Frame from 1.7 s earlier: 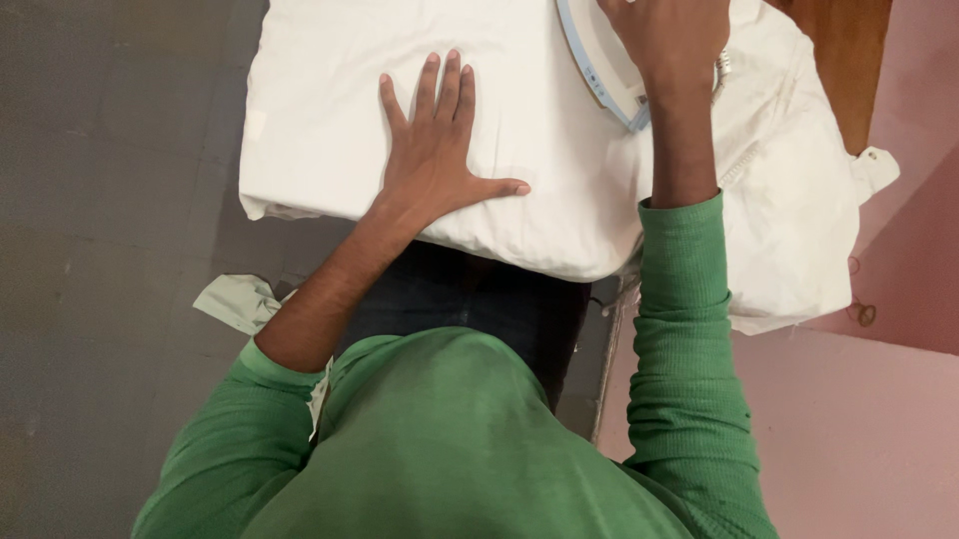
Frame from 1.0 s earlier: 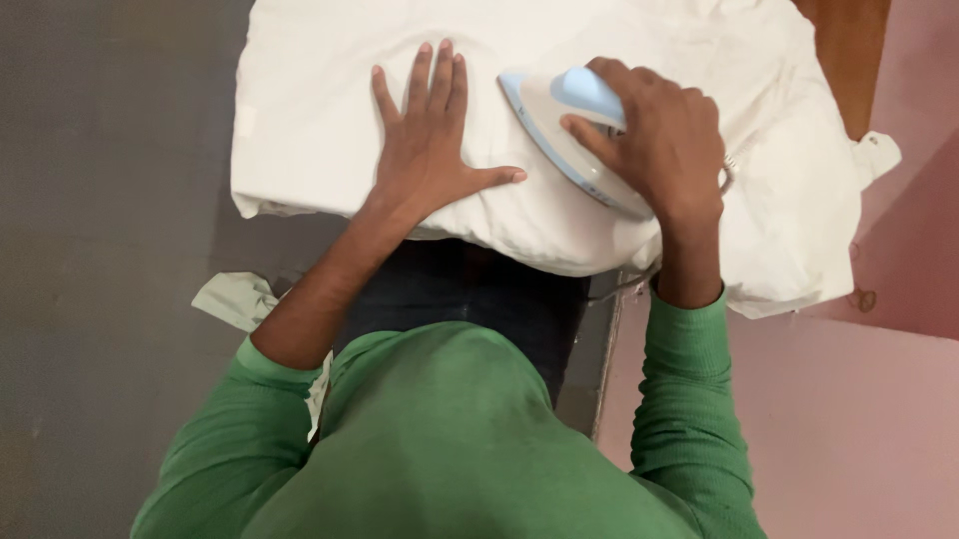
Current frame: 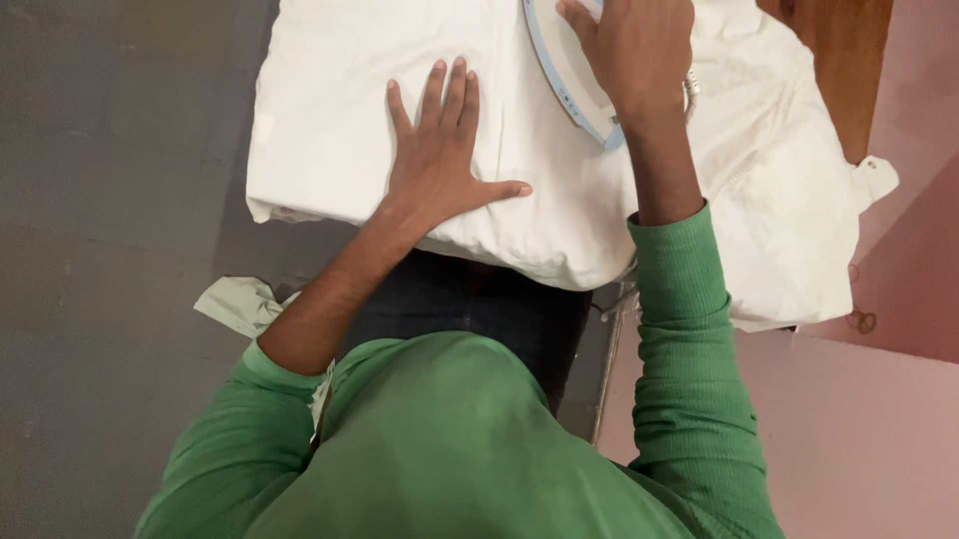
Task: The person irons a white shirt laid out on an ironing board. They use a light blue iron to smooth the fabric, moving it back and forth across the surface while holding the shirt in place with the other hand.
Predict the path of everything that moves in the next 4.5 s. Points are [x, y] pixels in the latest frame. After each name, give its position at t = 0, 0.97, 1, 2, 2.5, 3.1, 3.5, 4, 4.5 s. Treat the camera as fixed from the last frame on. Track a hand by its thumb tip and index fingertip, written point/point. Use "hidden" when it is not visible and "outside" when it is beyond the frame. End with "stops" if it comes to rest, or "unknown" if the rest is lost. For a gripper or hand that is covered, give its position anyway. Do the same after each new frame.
light blue iron: [596, 60] [591, 176] [592, 176] [587, 56] [589, 124] [595, 157] [610, 86] [614, 123] [600, 160]
right hand: [564, 10]/outside [556, 151]/[596, 104] [556, 154]/[596, 107] [555, 13]/outside [552, 98]/[590, 46] [564, 132]/[603, 86] [585, 45]/[632, 6] [587, 88]/[632, 46] [587, 134]/[623, 75]

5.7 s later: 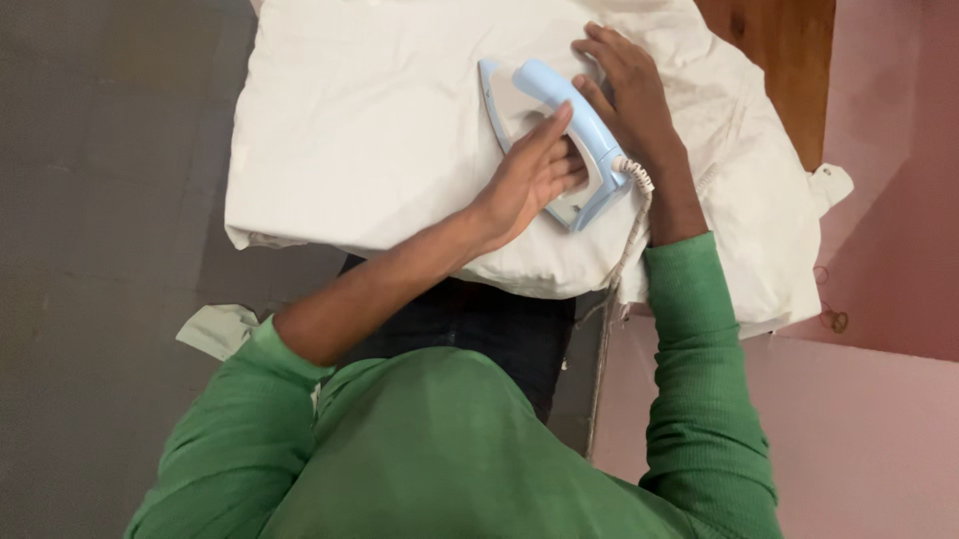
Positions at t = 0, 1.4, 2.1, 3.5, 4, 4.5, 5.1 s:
light blue iron: [556, 142] [470, 144] [478, 116] [492, 113] [516, 175] [552, 135] [558, 136]
left hand: [561, 112]/[590, 116] [499, 92]/[490, 138] [512, 50]/[498, 106] [502, 60]/[519, 98] [529, 149]/[549, 170] [574, 100]/[584, 126] [583, 109]/[596, 127]
right hand: [578, 85]/[580, 50] [578, 86]/[578, 50] [577, 85]/[578, 46] [579, 84]/[579, 45] [578, 84]/[577, 44] [600, 64]/[596, 25] [611, 48]/[604, 19]

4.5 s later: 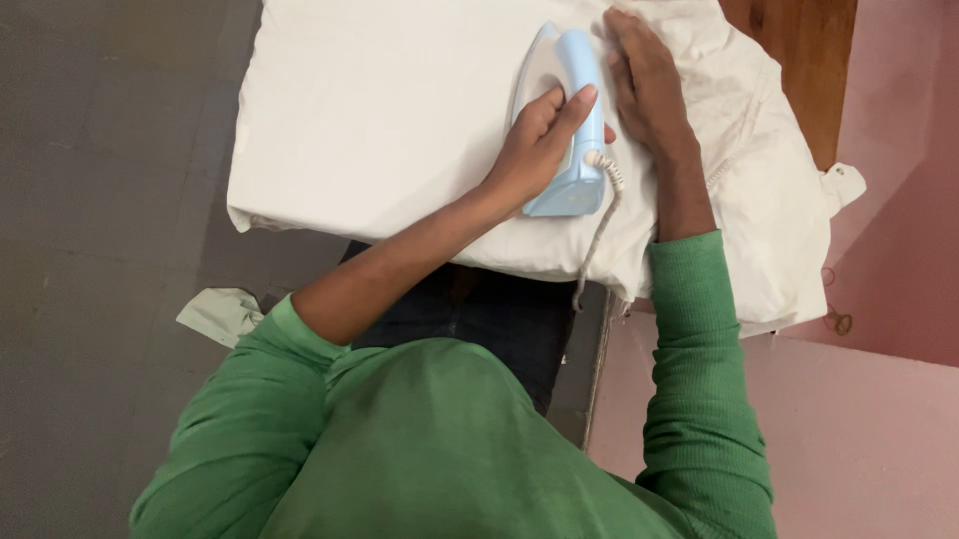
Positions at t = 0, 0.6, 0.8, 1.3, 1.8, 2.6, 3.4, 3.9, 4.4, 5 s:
light blue iron: [563, 127] [569, 128] [573, 147] [599, 129] [625, 97] [614, 103] [550, 158] [549, 87] [552, 122] [556, 169]
left hand: [588, 92]/[596, 119] [597, 101]/[608, 120] [595, 126]/[611, 142] [622, 105]/[636, 127] [652, 84]/[658, 89] [496, 186]/[428, 80] [501, 205]/[421, 78] stops
right hand: [615, 55]/[612, 14] [627, 38]/[621, 8] [627, 38]/[619, 12] [647, 29]/[628, 13] [663, 13]/[642, 4] [608, 97]/[641, 27] [559, 149]/[556, 77] [550, 71]/[558, 9] unknown

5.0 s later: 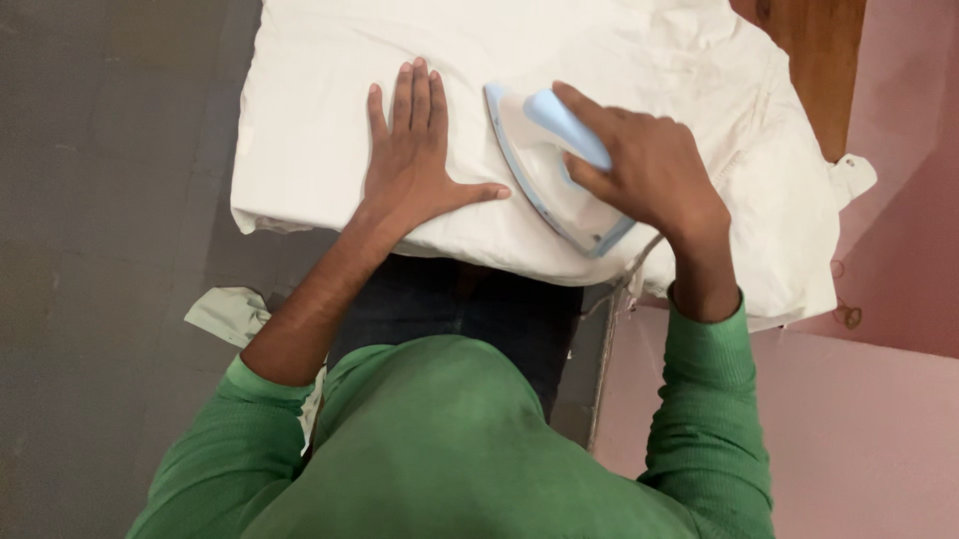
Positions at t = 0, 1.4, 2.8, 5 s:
light blue iron: [563, 165] [603, 155] [575, 89] hidden
right hand: [570, 157]/[562, 78] [605, 142]/[612, 67] [581, 73]/outside unknown

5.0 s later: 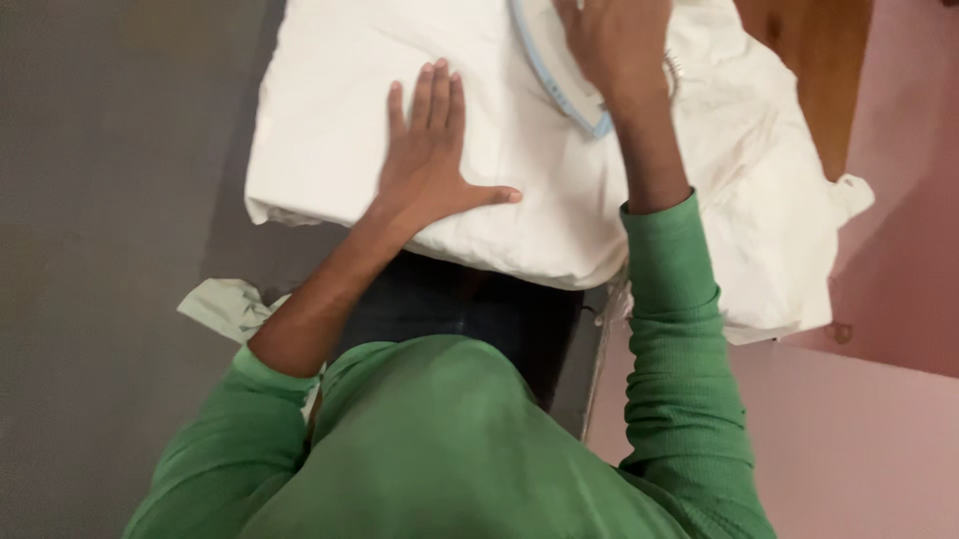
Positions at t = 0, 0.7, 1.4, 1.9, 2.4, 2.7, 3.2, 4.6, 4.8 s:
light blue iron: hidden [575, 176] [597, 61] [582, 112] [574, 173] [570, 120] [593, 81] [567, 141] [566, 135]
left hand: [516, 206]/[446, 80] [516, 214]/[449, 89] [517, 212]/[452, 89] [516, 212]/[450, 89] [518, 212]/[448, 86] [517, 213]/[448, 87] [515, 207]/[448, 85] [556, 115]/[571, 122] [573, 123]/[589, 124]

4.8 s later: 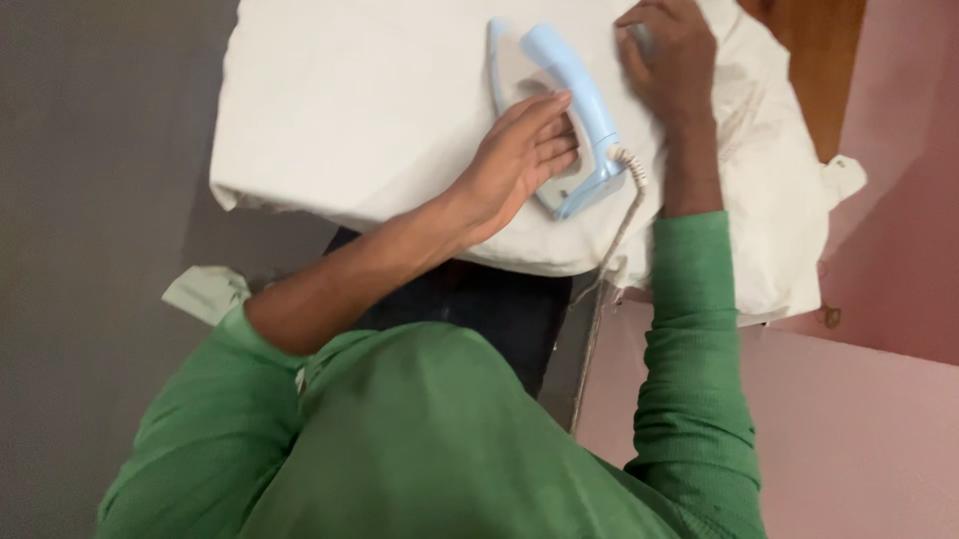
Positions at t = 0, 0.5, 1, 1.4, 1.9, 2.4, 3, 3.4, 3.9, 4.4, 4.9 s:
light blue iron: [554, 117] [533, 116] [381, 114] [376, 91] [432, 44] [420, 120] [427, 108] [421, 137] [481, 60] [466, 95] [445, 121]
left hand: [561, 103]/[579, 106] [553, 89]/[553, 104] [382, 66]/[397, 102] [385, 15]/[388, 76] outside/[464, 20] [431, 56]/[428, 111] [442, 43]/[440, 99] [436, 82]/[429, 140] outside/[516, 34] [495, 31]/[480, 85] [466, 55]/[467, 111]
right hand: [630, 41]/[628, 33] [634, 41]/[631, 34] [633, 43]/[629, 38] [632, 44]/[628, 38] [634, 36]/[629, 25] [612, 59]/[628, 11] [564, 110]/[585, 20] [562, 114]/[586, 22] [561, 113]/[596, 8] [562, 110]/[605, 7] [570, 87]/[601, 11]

